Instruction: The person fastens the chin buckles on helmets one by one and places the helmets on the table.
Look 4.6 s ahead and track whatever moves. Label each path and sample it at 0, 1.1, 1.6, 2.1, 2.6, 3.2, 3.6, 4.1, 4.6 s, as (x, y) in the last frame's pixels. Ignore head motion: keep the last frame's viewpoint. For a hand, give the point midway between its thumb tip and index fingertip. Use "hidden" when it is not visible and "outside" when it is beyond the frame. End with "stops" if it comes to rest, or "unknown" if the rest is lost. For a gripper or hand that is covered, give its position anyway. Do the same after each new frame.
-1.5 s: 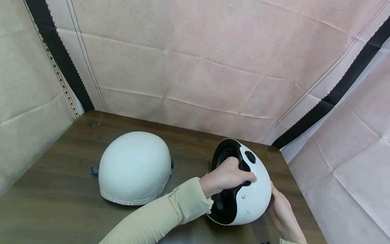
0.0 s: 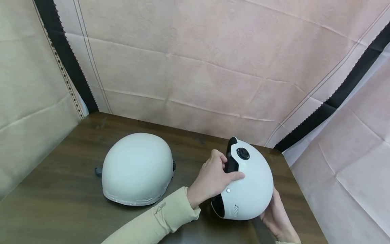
white helmet: (244, 180) (243, 181) (240, 181) (237, 180) (234, 184) (230, 184) (227, 183) (223, 182) (220, 184)
left hand: (234, 168) (225, 165) (226, 161) (224, 162) (220, 166) (220, 168) (217, 167) (210, 166) (205, 171)
right hand: (261, 180) (264, 182) (263, 182) (261, 182) (261, 182) (259, 184) (256, 185) (252, 179) (248, 175)

